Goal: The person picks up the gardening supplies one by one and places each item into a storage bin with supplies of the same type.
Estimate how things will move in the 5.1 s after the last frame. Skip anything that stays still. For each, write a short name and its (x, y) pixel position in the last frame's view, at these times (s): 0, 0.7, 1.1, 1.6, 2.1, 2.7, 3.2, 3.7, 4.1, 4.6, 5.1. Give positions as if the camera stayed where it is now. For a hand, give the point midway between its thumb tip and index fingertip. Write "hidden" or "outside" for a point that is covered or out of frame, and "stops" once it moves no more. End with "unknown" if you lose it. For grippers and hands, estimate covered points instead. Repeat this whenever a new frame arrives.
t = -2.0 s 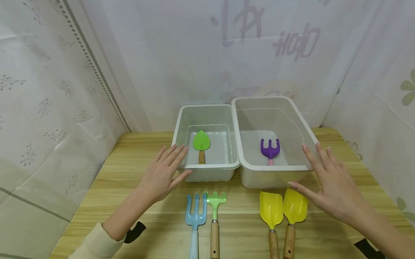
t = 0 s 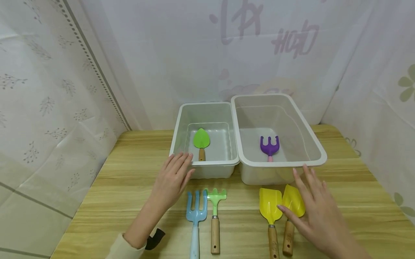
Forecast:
right hand: (282, 189) (280, 195) (277, 198) (270, 203) (266, 208) (264, 213) (261, 220) (266, 221) stops

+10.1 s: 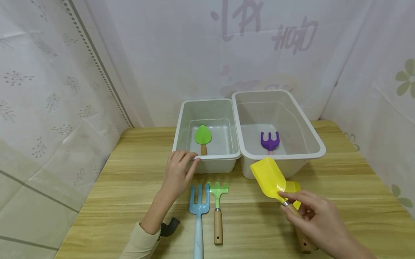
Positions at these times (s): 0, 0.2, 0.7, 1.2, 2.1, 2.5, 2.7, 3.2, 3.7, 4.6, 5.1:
yellow shovel with wooden handle: (279, 198) (279, 196) (279, 192) (278, 186) (276, 177) (275, 174) (274, 173) (273, 169) (271, 166) (268, 158) (265, 155)
right hand: (278, 205) (279, 203) (277, 199) (276, 194) (273, 185) (271, 181) (271, 180) (270, 175) (269, 171) (265, 163) (262, 159)

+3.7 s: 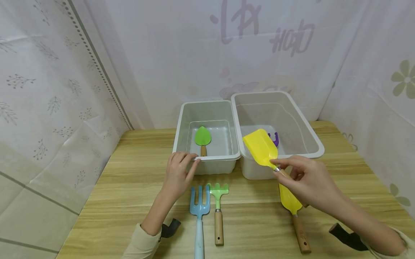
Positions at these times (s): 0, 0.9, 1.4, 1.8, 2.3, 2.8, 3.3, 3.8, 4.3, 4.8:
yellow shovel with wooden handle: (271, 165) (268, 158) (265, 155) (261, 151) (258, 149) (257, 147) (256, 144) (255, 140) (253, 137) (251, 134)
right hand: (269, 171) (264, 163) (262, 159) (257, 157) (255, 153) (253, 151) (252, 147) (252, 143) (249, 140) (246, 136)

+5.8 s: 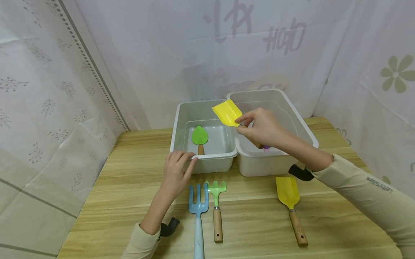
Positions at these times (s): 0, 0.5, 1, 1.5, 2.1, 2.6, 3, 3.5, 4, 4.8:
yellow shovel with wooden handle: (239, 125) (237, 123) (230, 123) (223, 123) (218, 122) (215, 120) (213, 119) (212, 119) (211, 124) (211, 125)
right hand: (233, 127) (230, 124) (223, 124) (215, 125) (209, 123) (205, 120) (203, 119) (202, 118) (201, 123) (201, 124)

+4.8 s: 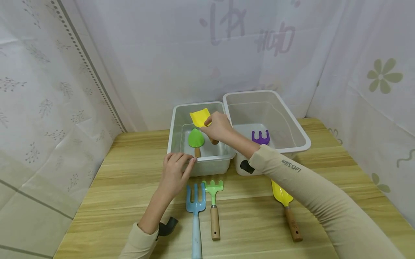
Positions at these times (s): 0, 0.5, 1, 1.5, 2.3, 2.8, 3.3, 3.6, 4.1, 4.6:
yellow shovel with wooden handle: (207, 127) (204, 140) stops
right hand: (198, 126) (198, 123) (200, 119) (206, 119) (211, 125) (214, 129) (217, 133) (219, 135) (228, 144) (232, 152)

